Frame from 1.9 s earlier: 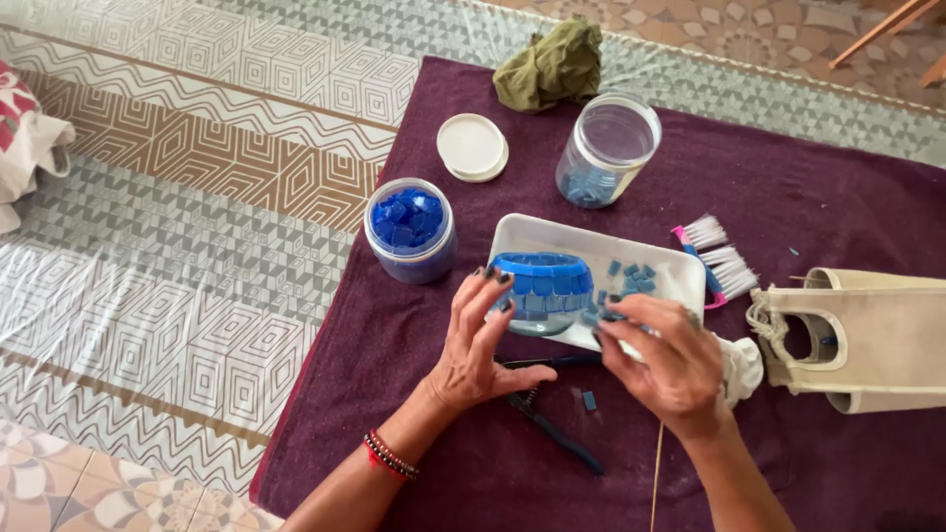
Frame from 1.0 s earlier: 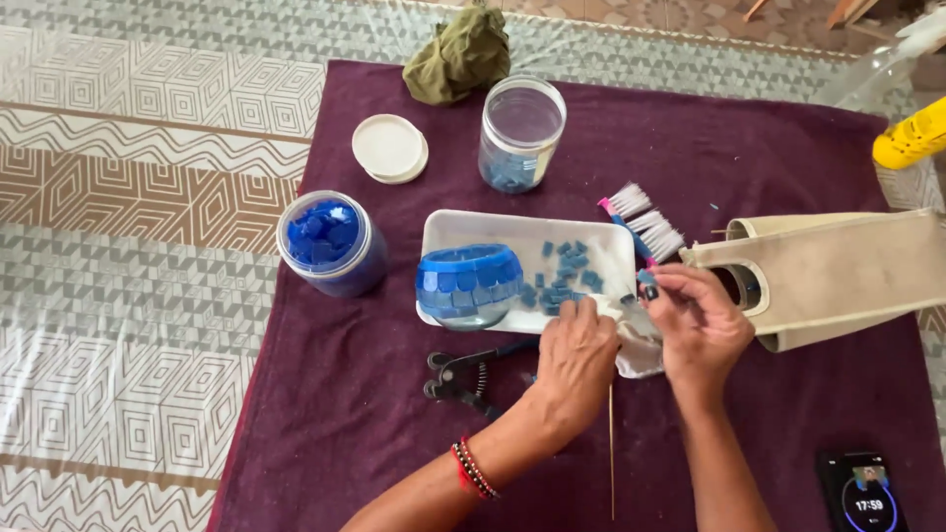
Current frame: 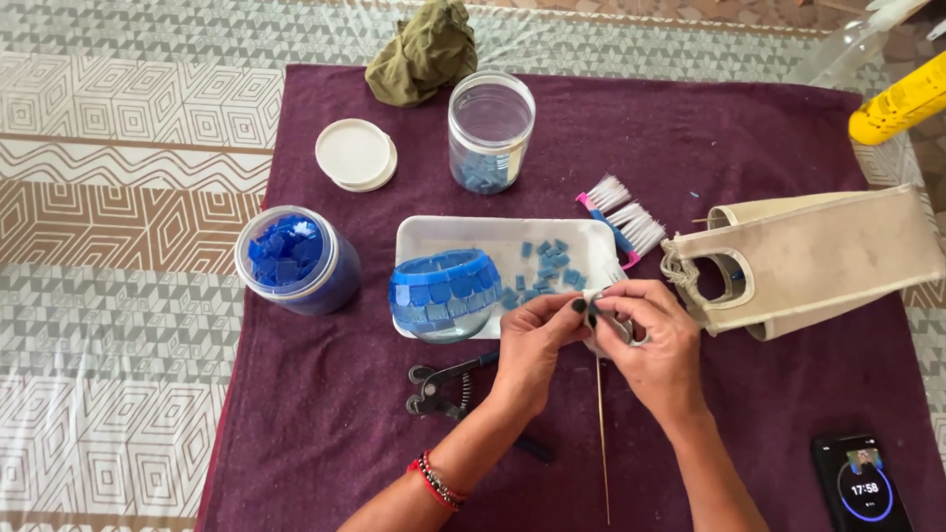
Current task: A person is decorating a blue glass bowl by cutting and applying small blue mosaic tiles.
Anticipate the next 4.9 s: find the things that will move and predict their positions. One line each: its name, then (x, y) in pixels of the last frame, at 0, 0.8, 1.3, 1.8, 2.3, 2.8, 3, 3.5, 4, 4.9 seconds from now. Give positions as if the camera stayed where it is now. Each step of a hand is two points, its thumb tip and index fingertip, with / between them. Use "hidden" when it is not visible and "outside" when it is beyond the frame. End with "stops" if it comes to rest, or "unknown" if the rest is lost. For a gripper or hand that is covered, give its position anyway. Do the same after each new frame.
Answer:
small blue mosaic tile: hidden hidden hidden (603, 312) (613, 306) (571, 299) (541, 277) (561, 280) (504, 265) (564, 286)
black tile nippers with blue handles: (464, 392) (464, 392) (464, 392) (464, 392) (464, 392) (464, 392) (464, 392) (467, 410) (510, 414) (602, 331)
left hand: (582, 302)/(587, 297) (598, 315)/(585, 302) (595, 315)/(585, 307) (593, 307)/(589, 302) (596, 314)/(602, 295) (563, 308)/(563, 304) (529, 288)/(534, 278) (557, 298)/(563, 268) (513, 282)/(501, 255) (562, 295)/(564, 278)
right hand: (599, 311)/(598, 304) (593, 320)/(596, 313) (603, 322)/(600, 314) (603, 318)/(609, 309) (615, 312)/(623, 308) (530, 396)/(531, 367) (502, 471)/(502, 389) (521, 467)/(499, 394) (568, 433)/(533, 380) (604, 400)/(573, 380)

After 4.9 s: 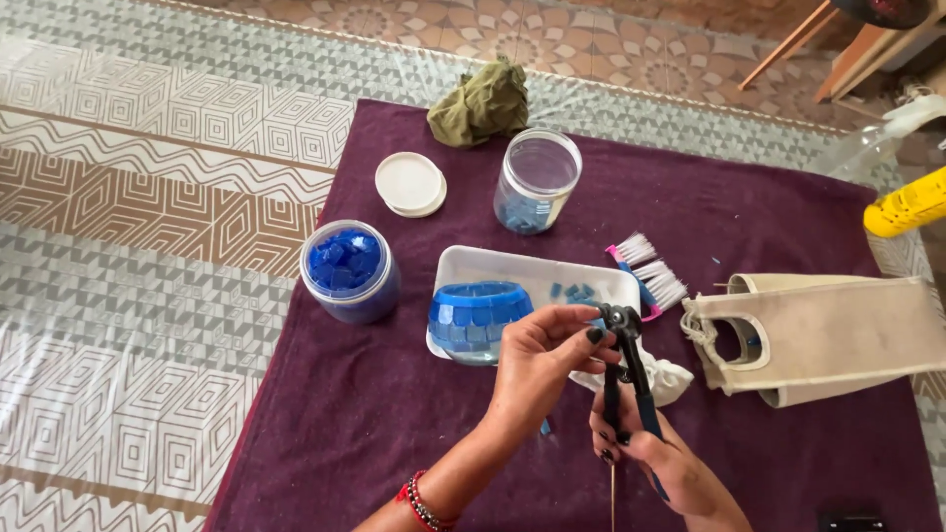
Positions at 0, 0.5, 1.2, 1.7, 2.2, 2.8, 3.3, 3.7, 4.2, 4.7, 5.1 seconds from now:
black tile nippers with blue handles: (630, 369) (631, 380) (623, 375) (621, 377) (618, 377) (615, 377) stops
right hand: (624, 438)/(593, 416) (637, 452)/(604, 417) (625, 447)/(599, 428) (624, 449)/(598, 437) (618, 452)/(595, 438) (613, 447)/(587, 435) (609, 453)/(597, 443) (612, 456)/(581, 430) (612, 457)/(583, 431) (610, 459)/(581, 434) (607, 456)/(582, 439)

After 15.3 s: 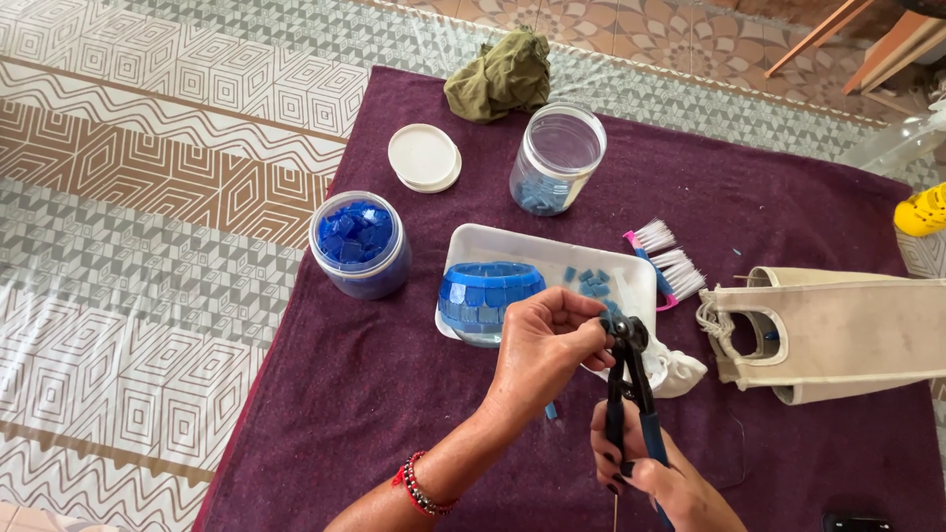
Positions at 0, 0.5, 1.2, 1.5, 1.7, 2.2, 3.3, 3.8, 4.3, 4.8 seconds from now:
black tile nippers with blue handles: (628, 378) (628, 378) (627, 379) (625, 377) (625, 377) (626, 380) (627, 381) (630, 380) (656, 364) (648, 365)
left hand: (602, 332)/(605, 316) (601, 333)/(604, 317) (600, 332)/(601, 314) (597, 329)/(601, 312) (600, 328)/(599, 313) (600, 331)/(598, 313) (601, 330)/(599, 316) (602, 332)/(601, 317) (599, 325)/(605, 314) (607, 322)/(610, 288)
right hand: (628, 467)/(590, 429) (624, 457)/(591, 434) (628, 466)/(587, 429) (624, 460)/(589, 430) (623, 460)/(593, 429) (628, 470)/(590, 425) (629, 467)/(595, 428) (630, 460)/(601, 428) (650, 453)/(615, 425) (647, 448)/(613, 422)

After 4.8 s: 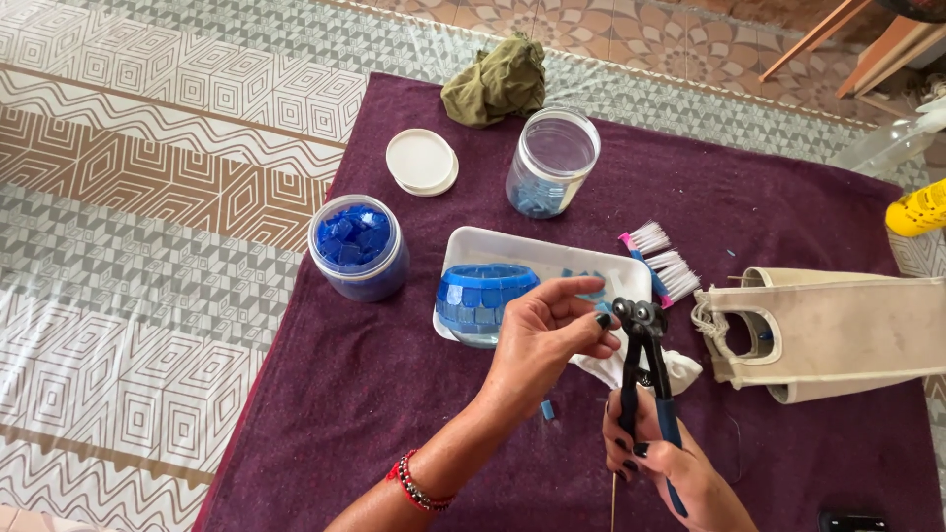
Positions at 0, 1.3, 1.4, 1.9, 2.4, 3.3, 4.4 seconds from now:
black tile nippers with blue handles: (643, 364) (630, 373) (629, 372) (628, 375) stops
left hand: (601, 321)/(605, 287) (609, 327)/(607, 320) (609, 328)/(608, 319) (605, 330)/(600, 318) (606, 328)/(598, 317) (606, 331)/(599, 320) (607, 335)/(600, 326)
right hand: (642, 445)/(609, 420) (636, 454)/(595, 421) (637, 451)/(595, 419) (626, 461)/(591, 424) (622, 453)/(588, 422) (620, 453)/(589, 427) (627, 458)/(590, 431)

